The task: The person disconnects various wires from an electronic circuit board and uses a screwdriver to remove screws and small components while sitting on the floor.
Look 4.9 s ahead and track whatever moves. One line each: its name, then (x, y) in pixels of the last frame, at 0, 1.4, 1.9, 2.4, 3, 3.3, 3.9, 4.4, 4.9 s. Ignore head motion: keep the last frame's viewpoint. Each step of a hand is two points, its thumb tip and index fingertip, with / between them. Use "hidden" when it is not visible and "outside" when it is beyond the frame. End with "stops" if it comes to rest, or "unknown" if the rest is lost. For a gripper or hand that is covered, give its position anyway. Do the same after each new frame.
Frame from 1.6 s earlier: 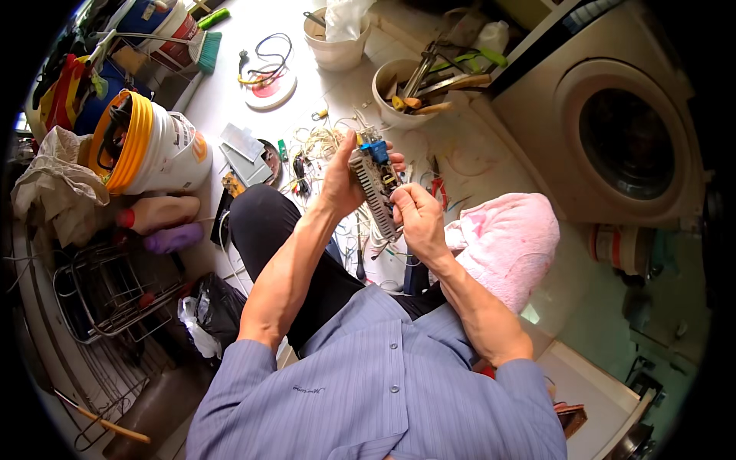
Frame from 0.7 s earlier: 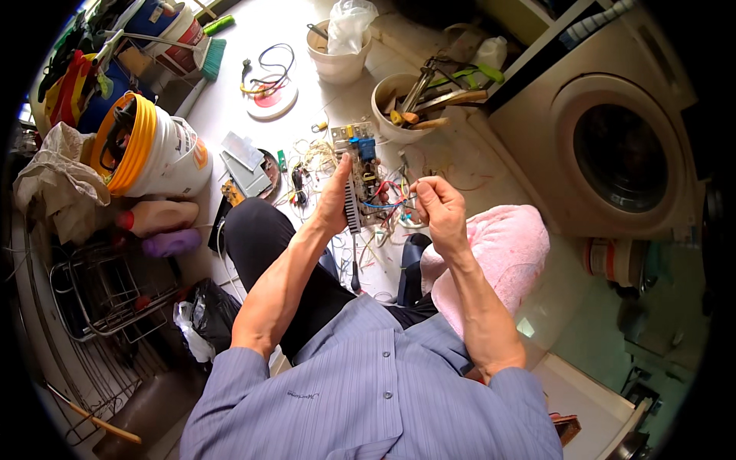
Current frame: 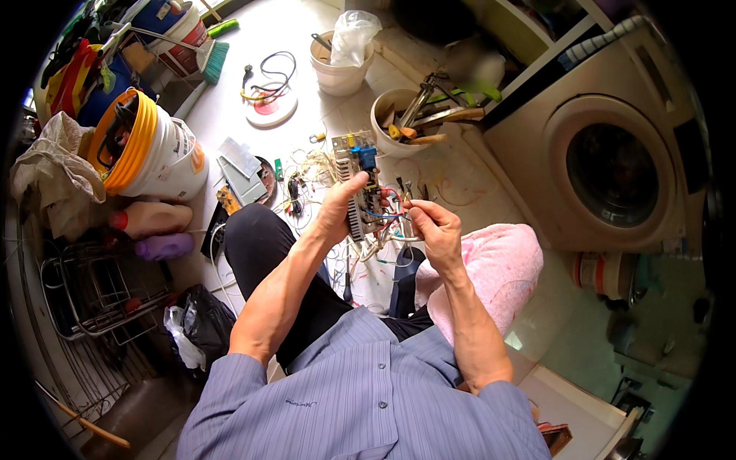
circuit board with heat sink: (361, 189) (360, 187) (359, 188) (355, 181) (354, 183) (354, 186) (364, 191) (348, 181) (349, 178)
bundle of white and colored wires: (391, 224) (381, 228) (380, 230) (377, 233) (375, 237) (374, 239) (388, 231) (371, 245) (370, 243)
left hand: (359, 171)/(378, 174) (349, 166)/(378, 180) (352, 167)/(378, 184) (350, 164)/(376, 178) (353, 167)/(375, 179) (352, 168)/(374, 185) (371, 176)/(380, 191) (330, 153)/(368, 169) unknown
right hand: (410, 211)/(405, 205) (386, 218)/(386, 209) (385, 217)/(386, 216) (374, 225)/(380, 230) (368, 230)/(375, 236) (374, 236)/(381, 242) (378, 240)/(385, 246) (378, 232)/(381, 225) (381, 233)/(383, 227)

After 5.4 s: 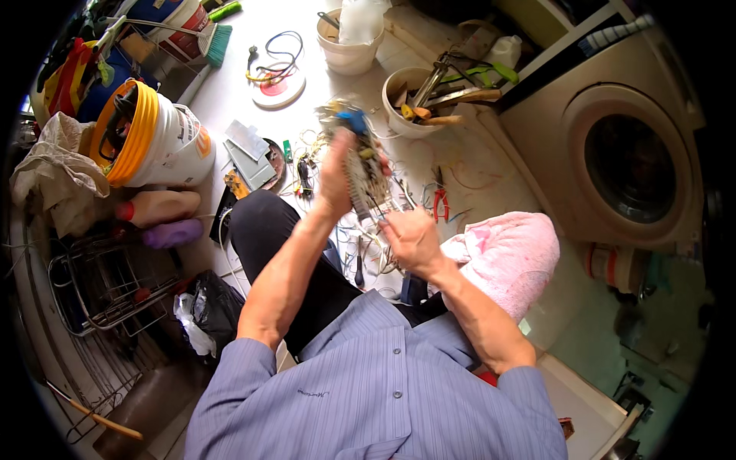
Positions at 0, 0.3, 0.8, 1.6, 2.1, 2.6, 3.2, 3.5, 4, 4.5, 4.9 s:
circuit board with heat sink: (359, 159) (361, 161) (352, 157) (337, 152) (324, 147) (313, 144) (361, 168) (402, 190) (413, 189) (429, 198) (435, 199)
bundle of white and colored wires: (389, 228) (385, 234) (403, 224) (475, 207) (528, 187) (432, 143) (358, 186) stops
left hand: (341, 132)/(378, 143) (348, 137)/(380, 150) (330, 131)/(376, 149) (298, 122)/(355, 125) (286, 123)/(336, 122) (280, 123)/(325, 121) (315, 135)/(384, 146) (363, 147)/(432, 178) (392, 163)/(422, 168) (408, 196)/(425, 194) (428, 209)/(433, 193)
right hand: (381, 224)/(393, 231) (385, 216)/(396, 224) (423, 196)/(425, 202) (574, 157)/(553, 170) (656, 123)/(640, 121) (471, 14)/(467, 31) (392, 164)/(391, 168) (416, 125)/(393, 126) (423, 125)/(411, 135) (433, 140)/(416, 141) (438, 152)/(419, 147)

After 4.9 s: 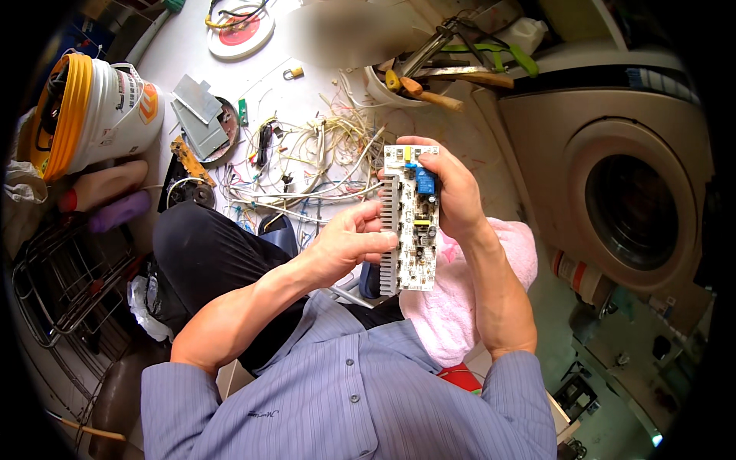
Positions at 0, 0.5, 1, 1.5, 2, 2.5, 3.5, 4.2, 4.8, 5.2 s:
circuit board with heat sink: (409, 220) (406, 226) (402, 232) (394, 230) (394, 208) (390, 204) (388, 226) (386, 219) stops
left hand: (399, 238)/(408, 205) (396, 246)/(405, 215) (386, 249)/(399, 222) (376, 242)/(396, 223) (391, 247)/(394, 210) (392, 244)/(389, 207) (388, 246)/(398, 216) (389, 238)/(402, 202) (394, 238)/(405, 212) (395, 243)/(399, 207)
right hand: (423, 156)/(398, 142) (426, 148)/(398, 150) (436, 150)/(403, 147) (423, 156)/(399, 149) (424, 165)/(403, 162) (418, 183)/(399, 169) (413, 183)/(396, 173) (408, 176)/(394, 174) (408, 172)/(399, 181) (413, 170)/(398, 173)

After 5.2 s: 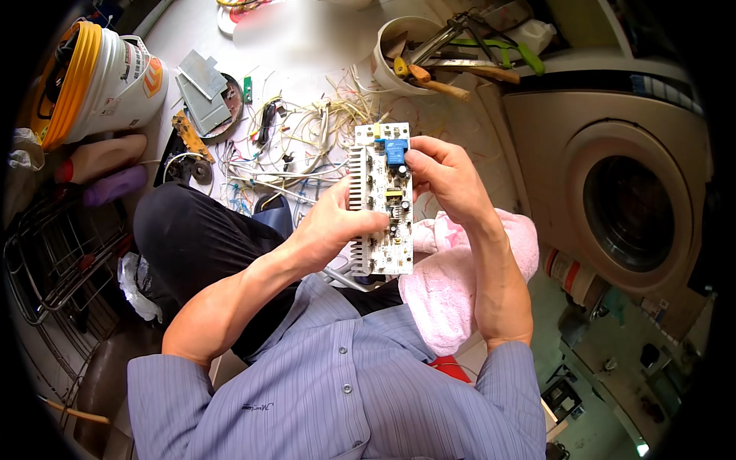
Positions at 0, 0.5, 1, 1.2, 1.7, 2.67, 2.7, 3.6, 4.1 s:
circuit board with heat sink: (382, 199) (386, 194) (383, 196) (383, 199) (325, 134) (247, 82) (247, 80) (367, 118) (382, 200)
black-handled screwdriver: hidden hidden hidden hidden (326, 239) (311, 230) (311, 231) (478, 258) (461, 301)
left hand: (386, 222)/(390, 188) (396, 228)/(396, 180) (379, 215)/(397, 186) (363, 194)/(395, 189) (312, 91)/(339, 102) (203, 22)/(263, 33) (204, 21)/(265, 33) (347, 69)/(391, 102) (376, 161)/(411, 184)
right hand: (407, 152)/(392, 155) (410, 147)/(392, 148) (410, 147)/(395, 148) (411, 150)/(396, 145) (417, 148)/(409, 150) (306, 243)/(315, 244) (307, 243)/(315, 244) (492, 246)/(500, 234) (483, 299)/(484, 296)

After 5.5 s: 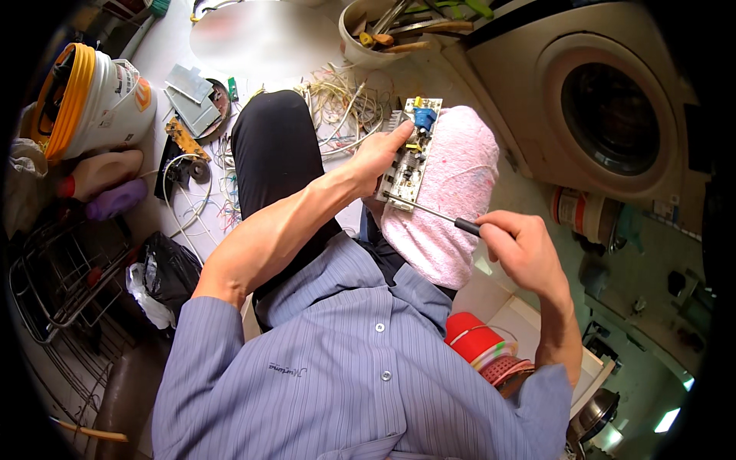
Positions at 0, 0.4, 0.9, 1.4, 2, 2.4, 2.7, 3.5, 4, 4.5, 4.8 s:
circuit board with heat sink: (408, 154) (401, 157) (392, 169) (388, 167) (385, 161) (381, 148) (391, 175) (374, 190) (380, 190) stops
black-handled screwdriver: (451, 220) (451, 231) (437, 234) (436, 236) (431, 239) (427, 228) (429, 244) (423, 266) (421, 268) (422, 261) (424, 263)
left hand: (409, 122)/(420, 146) (399, 126)/(412, 151) (388, 139)/(400, 163) (384, 137)/(398, 161) (368, 144)/(393, 157) (364, 147)/(381, 152) (376, 176)/(391, 170) (363, 169)/(385, 186) (376, 169)/(388, 190) stops
right hand: (489, 229)/(483, 232) (480, 243)/(468, 244) (464, 243)/(460, 243) (455, 246)/(455, 240) (454, 254)/(452, 237) (449, 245)/(448, 228) (448, 258)/(449, 243) (453, 283)/(440, 264) (450, 291)/(431, 262) (441, 273)/(430, 254) (442, 269)/(429, 265)

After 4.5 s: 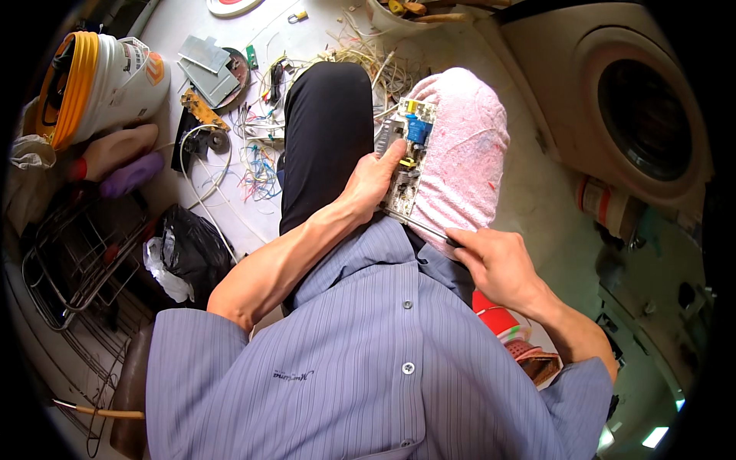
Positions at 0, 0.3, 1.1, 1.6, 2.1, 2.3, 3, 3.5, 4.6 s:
circuit board with heat sink: (405, 159) (405, 160) (404, 158) (398, 163) (402, 181) (406, 181) (409, 178) (403, 174) (402, 177)
black-handled screwdriver: (442, 237) (443, 239) (439, 234) (445, 249) (441, 264) (440, 271) (434, 275) (425, 263) (451, 250)
left hand: (404, 139)/(413, 162) (402, 140)/(412, 159) (401, 141)/(409, 161) (396, 156)/(411, 156) (389, 161)/(412, 177) (394, 158)/(413, 179) (401, 154)/(415, 175) (397, 150)/(410, 169) (379, 143)/(416, 160)
right hand: (460, 252)/(451, 231) (461, 247)/(449, 241) (456, 251)/(452, 233) (475, 272)/(460, 257) (464, 280)/(454, 264) (459, 287)/(452, 268) (443, 294)/(445, 270) (449, 289)/(441, 265) (473, 269)/(470, 251)

